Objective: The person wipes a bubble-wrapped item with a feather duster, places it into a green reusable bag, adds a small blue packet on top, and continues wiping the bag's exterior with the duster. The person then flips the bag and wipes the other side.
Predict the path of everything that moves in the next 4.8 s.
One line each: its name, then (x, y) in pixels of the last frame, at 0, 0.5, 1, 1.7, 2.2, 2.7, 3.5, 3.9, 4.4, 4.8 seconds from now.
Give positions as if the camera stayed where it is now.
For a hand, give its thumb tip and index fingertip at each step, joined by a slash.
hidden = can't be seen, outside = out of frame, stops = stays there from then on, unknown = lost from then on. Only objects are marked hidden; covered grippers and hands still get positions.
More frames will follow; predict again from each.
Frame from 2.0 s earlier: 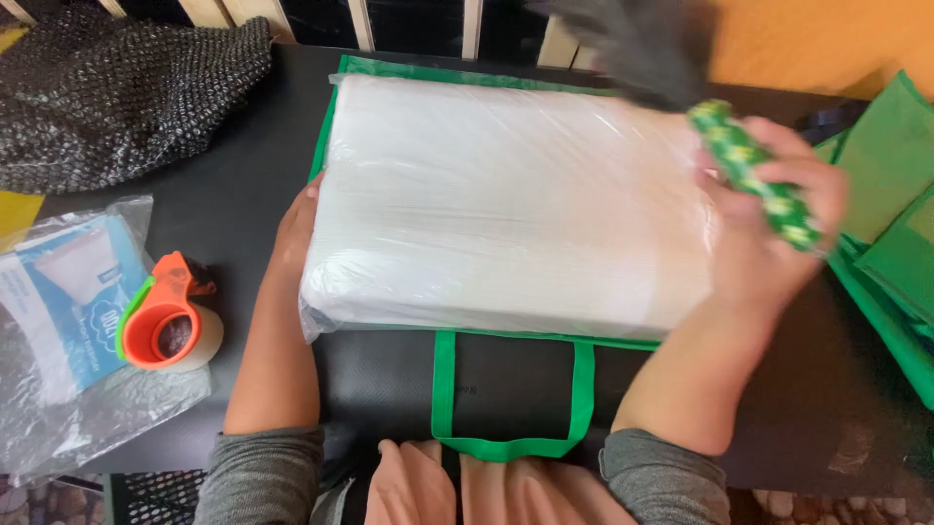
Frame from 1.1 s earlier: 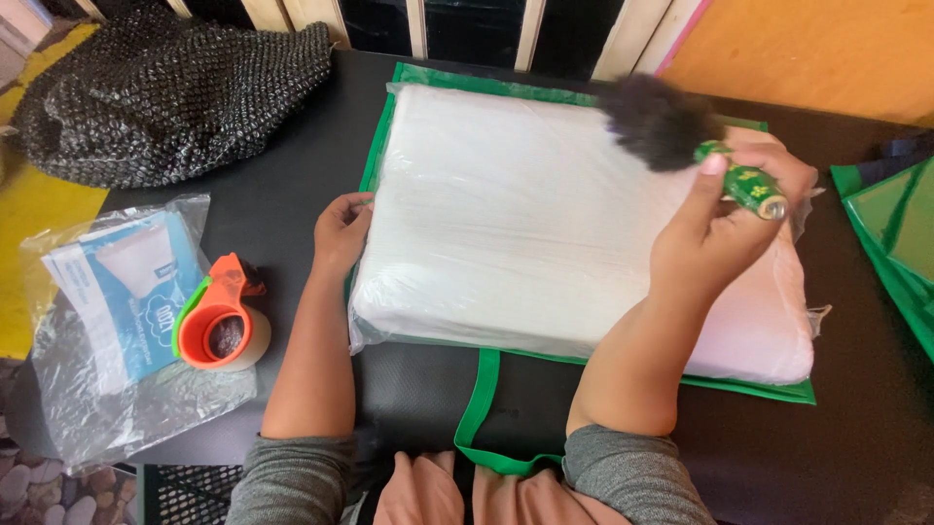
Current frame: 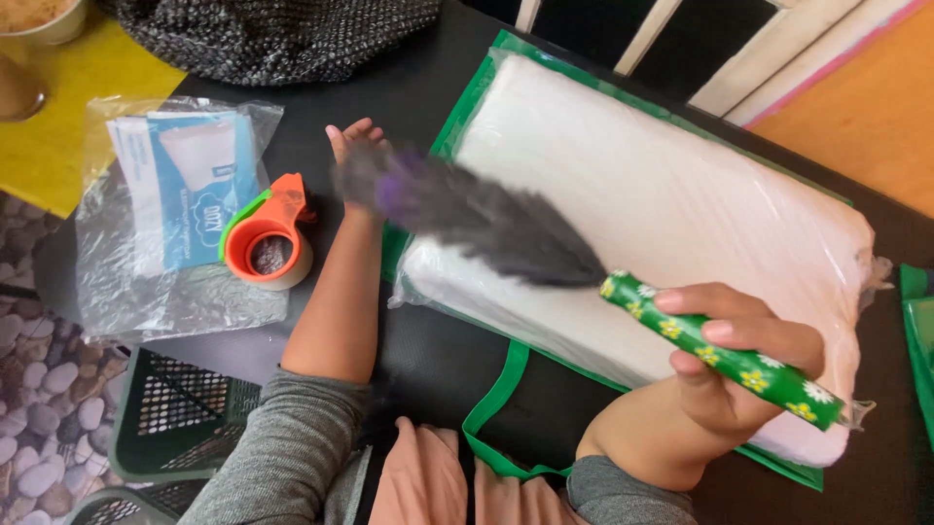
black feather duster with green floral handle: (543, 248) (525, 249) (550, 187) outside outside outside outside (694, 392) (643, 377) (850, 417)
left hand: (327, 130)/(366, 123) (316, 133)/(357, 123) (314, 128)/(356, 118) (449, 142)/(461, 144) (464, 147)/(468, 154) (463, 148)/(466, 154) (464, 147)/(468, 155) (465, 148)/(469, 154) (453, 148)/(461, 152) (456, 151)/(463, 154)
right hand: (680, 355)/(726, 331) (656, 364)/(706, 347) (642, 312)/(685, 292) outside outside outside outside (864, 508)/(849, 476) (826, 484)/(804, 455) outside

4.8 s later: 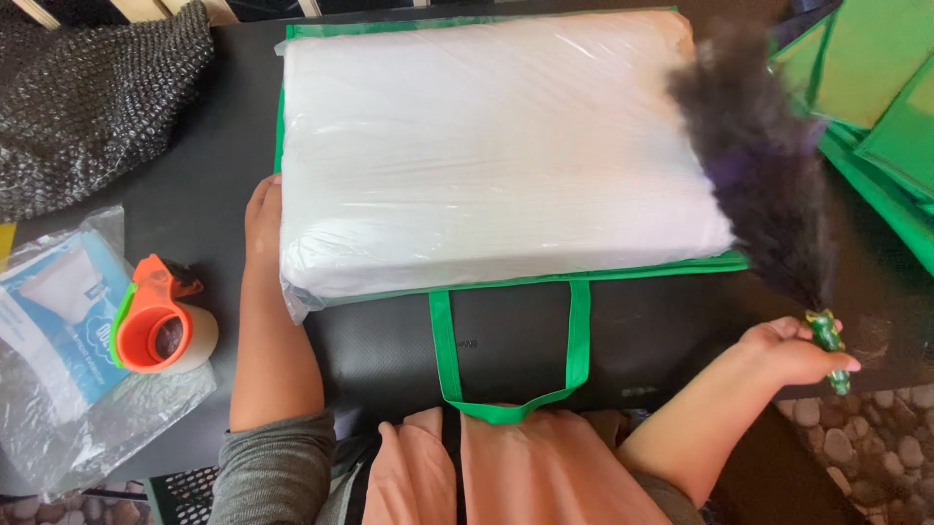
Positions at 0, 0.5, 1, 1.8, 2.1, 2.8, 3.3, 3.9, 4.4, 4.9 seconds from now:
black feather duster with green floral handle: (773, 211) (643, 254) (765, 178) (765, 178) (765, 178) (778, 60) (473, 47) (457, 68) (423, 115) (529, 221)
white plastic-wrapped pillow: (499, 153) (499, 153) (499, 153) (491, 125) (477, 148) (451, 165) stops
left hand: (279, 180)/(296, 177) (270, 178)/(288, 172) (258, 184)/(270, 172) (194, 122)/(162, 65) (265, 186)/(255, 165) (271, 184)/(280, 187) (263, 204)/(273, 200) (250, 203)/(254, 211) (250, 196)/(253, 208) (243, 199)/(250, 212)
right hand: (858, 372)/(842, 330) (821, 313)/(797, 284) (764, 239)/(750, 223) (789, 49)/outside (704, 130)/(715, 108) (779, 230)/(818, 191) (565, 123)/(566, 93) (567, 132)/(570, 110) (563, 138)/(566, 123) (702, 189)/(691, 168)

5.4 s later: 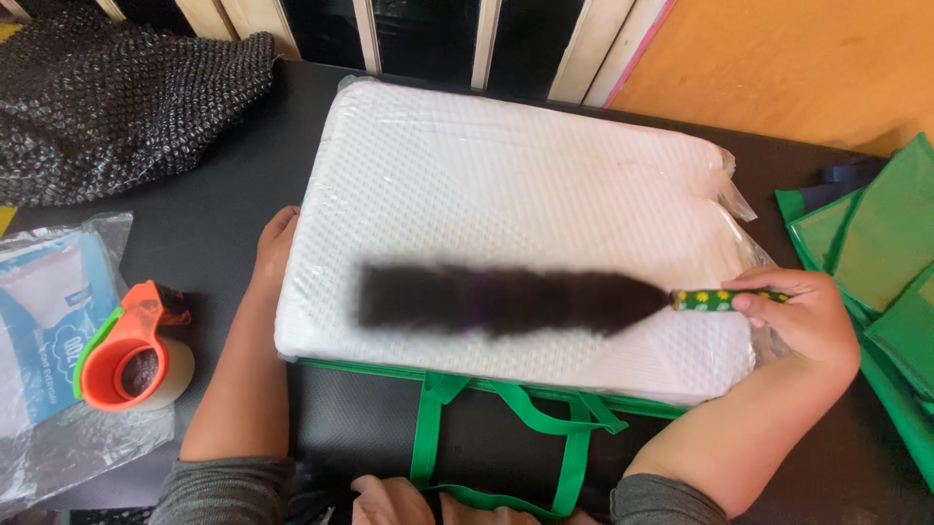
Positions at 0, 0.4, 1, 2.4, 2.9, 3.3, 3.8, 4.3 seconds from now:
black feather duster with green floral handle: (562, 300) (692, 153) (700, 152) (793, 220) (820, 224) (795, 239) (489, 127) (533, 110)
right hand: (733, 303)/(729, 282) (789, 236)/(792, 242) (804, 236)/(812, 236) outside/(919, 345) outside/(912, 362) outside/(930, 345) (619, 208)/(626, 185) (603, 214)/(610, 188)

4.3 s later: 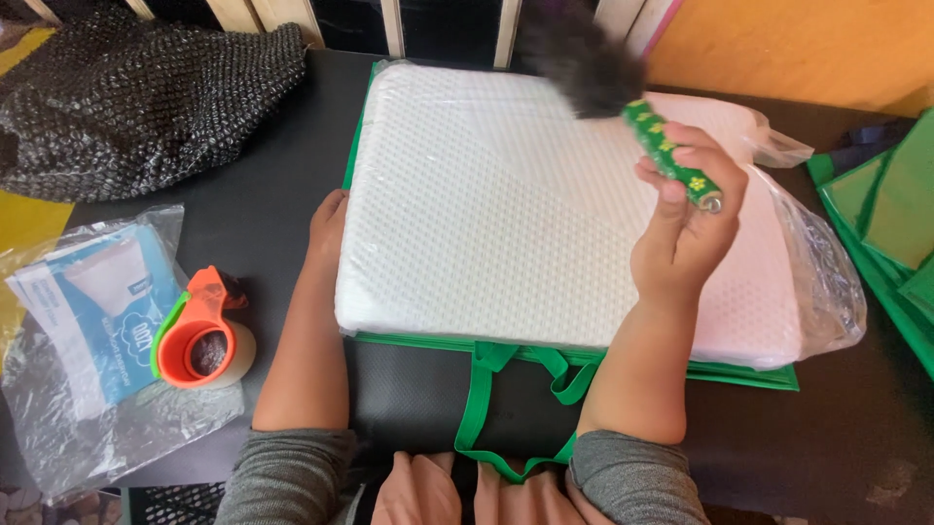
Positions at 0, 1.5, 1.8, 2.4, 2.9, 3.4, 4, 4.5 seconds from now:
black feather duster with green floral handle: (606, 80) (428, 235) (420, 123) (389, 134) (387, 220) (909, 127) (853, 198) (871, 325)
left hand: (353, 201)/(369, 210) (209, 198)/(258, 186) (198, 197)/(244, 186) (209, 188)/(252, 182) (208, 187)/(245, 181) (337, 194)/(349, 198) stops
right hand: (682, 181)/(683, 155) (606, 302)/(588, 267) (481, 253)/(469, 232) (450, 262)/(437, 247) (490, 310)/(475, 285) (920, 248)/outside outside outside

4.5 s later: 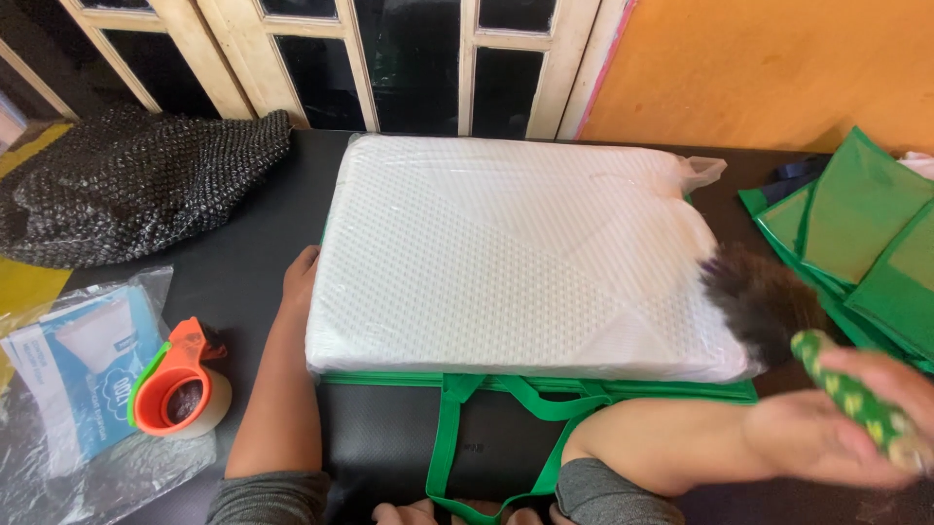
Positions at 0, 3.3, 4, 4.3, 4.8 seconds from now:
black feather duster with green floral handle: (781, 321) (930, 240) (816, 318) stops
white plastic-wrapped pillow: (522, 260) (522, 260) (565, 223) (570, 249) (539, 271)
left hand: (335, 251)/(338, 262) (344, 239)/(347, 247) (274, 192)/(316, 189) (262, 250)/(266, 235) (327, 284)/(331, 307)
right hand: (862, 435)/(867, 368) outside (875, 279)/(846, 226) outside (760, 364)/(789, 354)

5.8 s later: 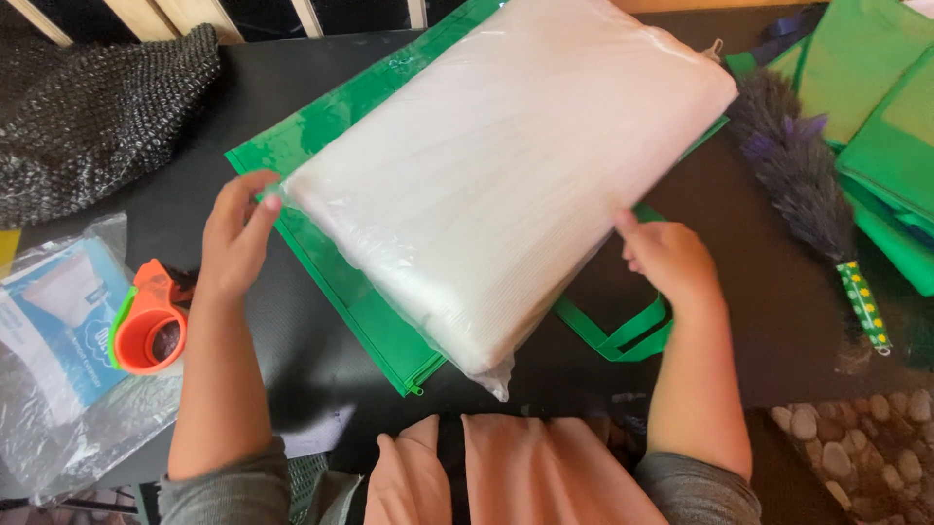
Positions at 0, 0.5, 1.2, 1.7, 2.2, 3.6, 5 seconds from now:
white plastic-wrapped pillow: (511, 168) (645, 274) (705, 278) (761, 279) (713, 306) (647, 262) (616, 231)
green reusable zip bag: (343, 124) (425, 152) (465, 157) (460, 160) (459, 135) (412, 154) (420, 129)
left hand: (283, 202)/(279, 181) (401, 297)/(422, 278) (523, 290)/(534, 266) (550, 233)/(552, 223) (451, 61)/(476, 87) (474, 179)/(467, 155) (415, 313)/(405, 284)
right hand: (609, 212)/(620, 252) (830, 292)/(808, 304) (596, 249)/(628, 265) (839, 325)/(876, 369) (664, 318)/(692, 337) (560, 251)/(570, 262) (496, 204)/(520, 171)

